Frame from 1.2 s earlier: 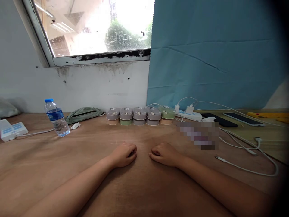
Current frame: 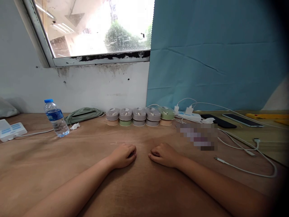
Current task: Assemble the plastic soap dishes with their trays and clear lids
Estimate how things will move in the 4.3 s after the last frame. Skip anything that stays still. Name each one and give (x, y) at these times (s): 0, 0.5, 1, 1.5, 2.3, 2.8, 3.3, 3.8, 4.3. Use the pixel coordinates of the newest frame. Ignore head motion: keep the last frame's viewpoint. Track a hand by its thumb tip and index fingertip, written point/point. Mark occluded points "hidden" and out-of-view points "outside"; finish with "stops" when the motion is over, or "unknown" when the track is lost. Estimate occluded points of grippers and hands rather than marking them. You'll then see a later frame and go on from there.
gray slotted soap dish shell: (112, 116) (112, 116) (112, 116) (112, 116) (114, 115) (114, 115) (96, 114) (139, 134) (143, 153)
cream soap dish tray: hidden hidden hidden hidden hidden hidden hidden (139, 140) (142, 157)
clear lid with sticker: (112, 112) (112, 112) (112, 112) (112, 112) (114, 111) (113, 111) (92, 114) (137, 129) (144, 146)
right hand: (150, 154)/(158, 160) (150, 154)/(158, 160) (150, 154)/(158, 160) (150, 154)/(158, 160) (150, 155)/(158, 160) (150, 155)/(158, 160) (150, 154)/(158, 159) (159, 139)/(167, 146) (153, 161)/(146, 137)

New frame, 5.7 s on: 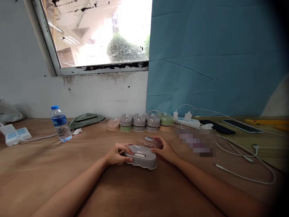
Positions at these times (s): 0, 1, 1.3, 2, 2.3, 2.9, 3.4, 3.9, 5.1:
gray slotted soap dish shell: (142, 158) (133, 154) (131, 145) (135, 146) (116, 128) (97, 128) (100, 126) stops
cream soap dish tray: (142, 163) (133, 159) (133, 151) (138, 153) (135, 154) (134, 158) (132, 158) (133, 158) (131, 151)
left hand: (132, 162)/(133, 157) (128, 163)/(129, 142) (127, 151)/(127, 139) (132, 155)/(128, 140) (115, 134)/(111, 131) (102, 131)/(93, 129) (104, 128)/(92, 125) (102, 130)/(99, 127) (127, 165)/(131, 164)
right hand: (151, 149)/(154, 139) (150, 153)/(153, 140) (151, 154)/(152, 140) (149, 147)/(151, 154) (149, 149)/(151, 153) (147, 152)/(150, 155) (147, 153)/(150, 157) (147, 153)/(149, 157) (147, 154)/(141, 149)

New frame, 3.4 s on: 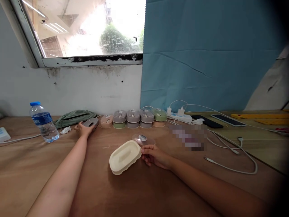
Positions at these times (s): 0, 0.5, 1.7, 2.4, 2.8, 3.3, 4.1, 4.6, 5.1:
cream soap dish tray: (125, 157) (126, 157) (124, 149) (106, 140) (109, 142) (107, 140) (106, 144) stops
clear lid with sticker: (143, 140) (143, 140) (143, 140) (141, 142) (137, 137) (124, 145) (82, 138) stops
left hand: (95, 125)/(83, 123) (93, 128)/(90, 125) (119, 165)/(123, 163) (109, 149)/(109, 150) (111, 150)/(115, 143) (110, 155)/(118, 156) (77, 146)/(80, 140) (82, 146)/(81, 139) (82, 144)/(81, 138)
right hand: (140, 151)/(143, 155) (140, 151)/(142, 155) (140, 152)/(135, 147) (145, 152)/(143, 135) (145, 140)/(143, 135) (133, 131)/(129, 139) (131, 139)/(131, 139) unknown

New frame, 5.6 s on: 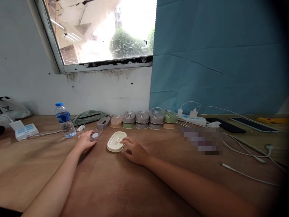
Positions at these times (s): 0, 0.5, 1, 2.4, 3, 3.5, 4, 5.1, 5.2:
cream soap dish tray: (116, 142) (128, 139) (144, 131) (116, 126) (117, 121) stops
pink slotted soap dish shell: (116, 122) (117, 121) (117, 136) (137, 154) (138, 153) (141, 152) (140, 152) stops
clear lid with sticker: (117, 118) (118, 117) (117, 131) (139, 146) (141, 145) (142, 145) (134, 142) (111, 128) (101, 124)
left hand: (96, 139)/(95, 133) (116, 127)/(118, 120) (115, 142)/(119, 135) (114, 133)/(115, 136) (115, 126)/(118, 125) (143, 160)/(138, 142) (136, 149)/(134, 141) (112, 135)/(115, 135) (103, 132)/(106, 131)
right hand: (125, 153)/(120, 145) (131, 151)/(128, 149) (149, 144)/(145, 140) (150, 155)/(140, 149) (149, 157)/(139, 153) (145, 159)/(141, 142) (144, 154)/(146, 133) (145, 154)/(145, 137) (145, 154)/(145, 137)

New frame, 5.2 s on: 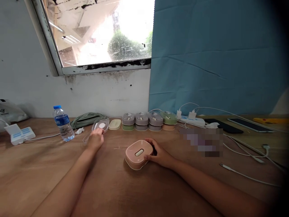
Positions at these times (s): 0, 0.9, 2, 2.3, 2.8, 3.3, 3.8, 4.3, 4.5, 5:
pink slotted soap dish shell: (139, 154) (138, 155) (140, 148) (133, 139) (128, 139) (123, 138) (106, 118) stops
cream soap dish tray: (138, 164) (138, 164) (141, 154) (138, 153) (137, 155) stops
clear lid with sticker: (101, 127) (94, 135) stops
left hand: (103, 135)/(105, 134) (90, 141)/(91, 142) (133, 150)/(135, 148) (125, 139)/(127, 138) (119, 135)/(122, 137) (112, 136)/(115, 135) (98, 119)/(99, 121) unknown
right hand: (145, 157)/(145, 140) (145, 157)/(145, 140) (146, 154)/(145, 137) (146, 158)/(145, 135) (147, 164)/(143, 140) (147, 167)/(142, 143) (147, 167)/(142, 146) stops

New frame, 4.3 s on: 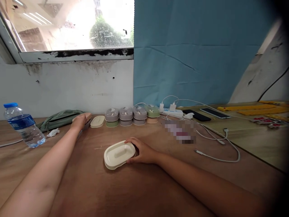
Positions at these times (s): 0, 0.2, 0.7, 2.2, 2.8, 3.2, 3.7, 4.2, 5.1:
cream soap dish tray: (120, 155) (120, 155) (120, 155) (123, 151) (122, 160) (97, 128) (99, 116) (100, 119) (99, 119)
right hand: (129, 165)/(124, 143) (129, 165)/(124, 143) (129, 165)/(124, 143) (132, 147)/(133, 143) (132, 164)/(130, 150) (133, 148)/(132, 135) (132, 150)/(132, 143) stops

